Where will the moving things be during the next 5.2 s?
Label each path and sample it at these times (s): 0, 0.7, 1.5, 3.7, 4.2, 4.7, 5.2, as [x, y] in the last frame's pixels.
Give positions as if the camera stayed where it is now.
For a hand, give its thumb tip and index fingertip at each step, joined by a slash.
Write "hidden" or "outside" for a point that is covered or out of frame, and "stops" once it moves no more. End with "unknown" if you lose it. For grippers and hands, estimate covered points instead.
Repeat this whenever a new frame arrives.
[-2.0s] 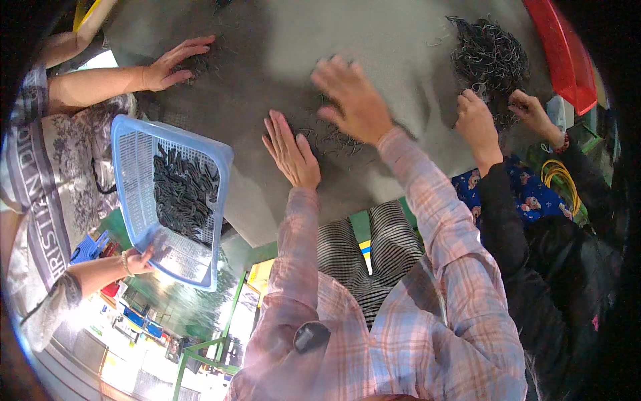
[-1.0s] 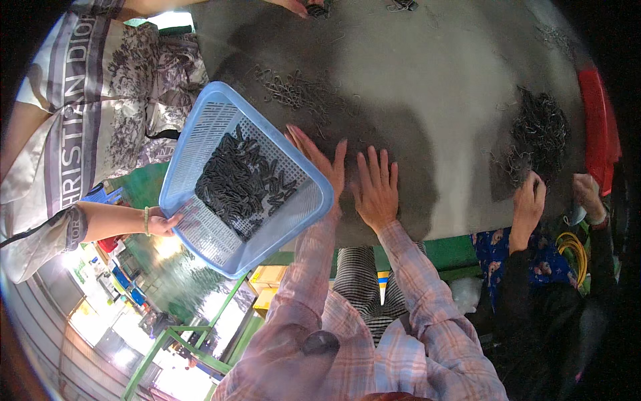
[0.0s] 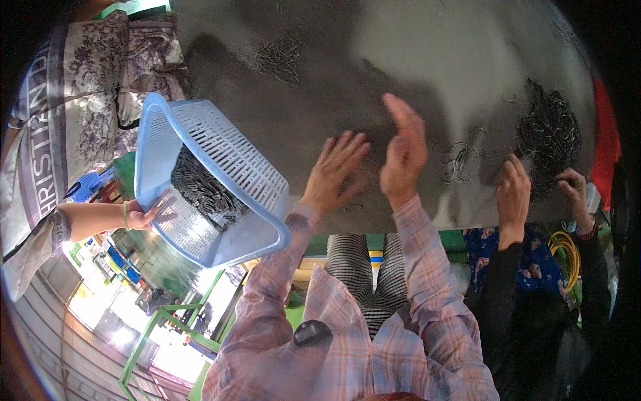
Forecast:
bunch of metal wire hooks: [357, 180] [369, 174] [390, 187] [429, 170] [432, 179] [225, 246] hidden
left hand: [363, 185]/[360, 143] [374, 213]/[370, 164] [400, 164]/[404, 153] [409, 190]/[421, 172] [420, 178]/[416, 173] [225, 220]/[232, 224] [203, 161]/[203, 157]
right hand: [398, 139]/[392, 108] [467, 178]/[471, 158] [439, 193]/[442, 180] [439, 179]/[447, 155] [449, 172]/[457, 154] [475, 164]/[484, 148] [501, 176]/[515, 164]

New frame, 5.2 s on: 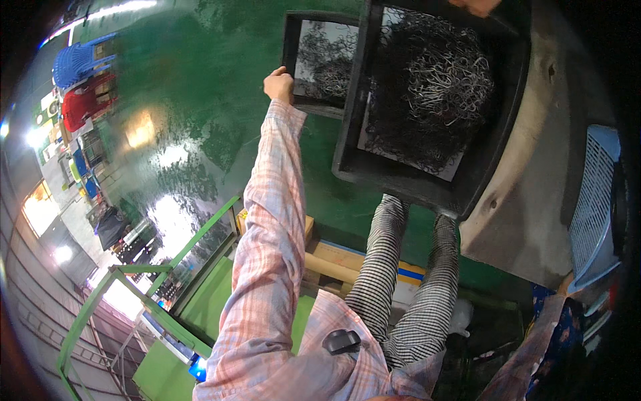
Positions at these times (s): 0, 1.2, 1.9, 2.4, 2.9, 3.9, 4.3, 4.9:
left hand: [279, 72]/[279, 66] [304, 180]/[303, 179] [368, 128]/[367, 124] [292, 124]/[289, 123] [297, 120]/[294, 120] [563, 290]/[570, 295] [580, 264]/[586, 267] [592, 232]/[601, 222]
right hand: [578, 264]/[586, 260] [574, 260]/[584, 256] [554, 255]/[566, 249] [543, 244]/[557, 238] [539, 263]/[553, 259] [573, 252]/[580, 243] unknown

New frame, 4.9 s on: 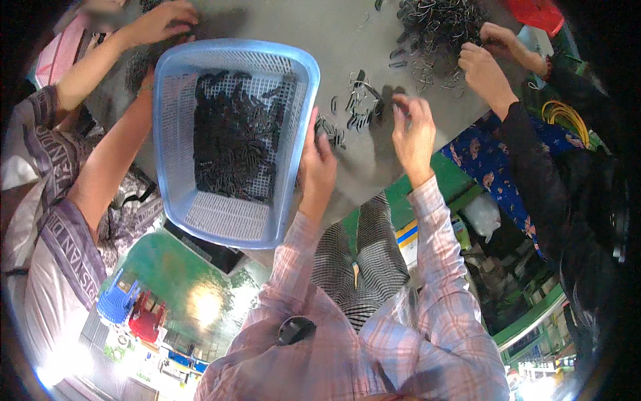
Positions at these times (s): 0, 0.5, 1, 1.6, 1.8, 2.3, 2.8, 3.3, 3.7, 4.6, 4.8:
handful of black plastic clips: [358, 103] [367, 107] [365, 107] [363, 107] [361, 100] [356, 110] [356, 110] [355, 112] [350, 114] [361, 110] [329, 104]
left hand: [326, 135]/[317, 109] [347, 84]/[347, 70] [402, 63]/[400, 48] [354, 70]/[356, 59] [352, 72]/[355, 60] [321, 124]/[312, 118] [333, 141]/[325, 133] [340, 102]/[328, 99] [343, 107]/[333, 98] [364, 113]/[354, 107] [346, 109]/[330, 98]
right hand: [393, 112]/[394, 98] [379, 103]/[384, 82] [405, 103]/[409, 83] [376, 81]/[380, 74] [368, 87]/[371, 77] [377, 94]/[382, 85] [373, 95]/[380, 97] [372, 103]/[379, 104] [382, 108]/[385, 112] [413, 104]/[397, 105] [381, 120]/[385, 119]

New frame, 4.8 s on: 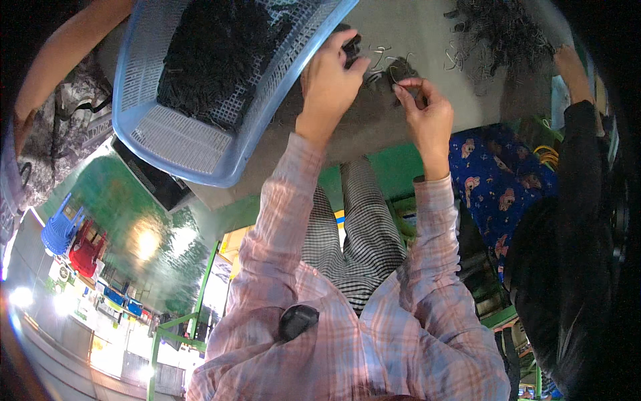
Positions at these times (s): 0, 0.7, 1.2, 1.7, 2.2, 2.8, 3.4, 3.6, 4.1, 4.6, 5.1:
handful of black plastic clips: [351, 48] [345, 51] [319, 105] [333, 110] hidden hidden hidden [312, 106] [336, 88] [313, 101] [361, 82]
left hand: [368, 59]/[355, 42] [347, 55]/[339, 45] [329, 103]/[325, 97] [332, 98]/[336, 91] [344, 78]/[346, 63] [327, 114]/[322, 99] [320, 103]/[314, 99] [322, 97]/[317, 90] [351, 84]/[347, 72] [328, 92]/[317, 82] [369, 89]/[366, 78]
right hand: [400, 87]/[404, 87] [365, 52]/[382, 56] [360, 60]/[381, 64] [386, 62]/[394, 60] [371, 63]/[369, 52] [395, 80]/[392, 71] [351, 92]/[360, 84] [376, 80]/[383, 77] [385, 83]/[393, 76] [381, 84]/[392, 77] [402, 87]/[407, 90]

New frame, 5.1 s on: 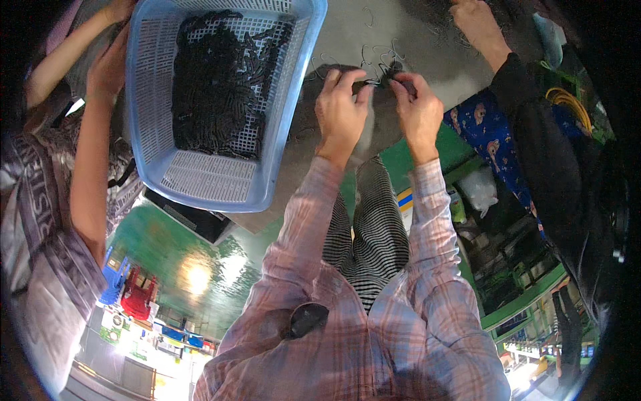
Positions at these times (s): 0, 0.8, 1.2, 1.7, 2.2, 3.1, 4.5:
small cluster of metal wire hooks: [381, 60] [381, 60] [381, 60] [381, 60] [397, 48] hidden [386, 86]
left hand: [368, 91]/[362, 81] [211, 84]/[195, 63] [342, 97]/[360, 88] [382, 168]/[411, 158] [358, 113]/[355, 84] [361, 81]/[353, 52] [366, 70]/[363, 42]
right hand: [399, 80]/[404, 81] [403, 56]/[420, 53] [417, 70]/[425, 70] [447, 37]/[457, 27] [411, 66]/[417, 40] outside outside

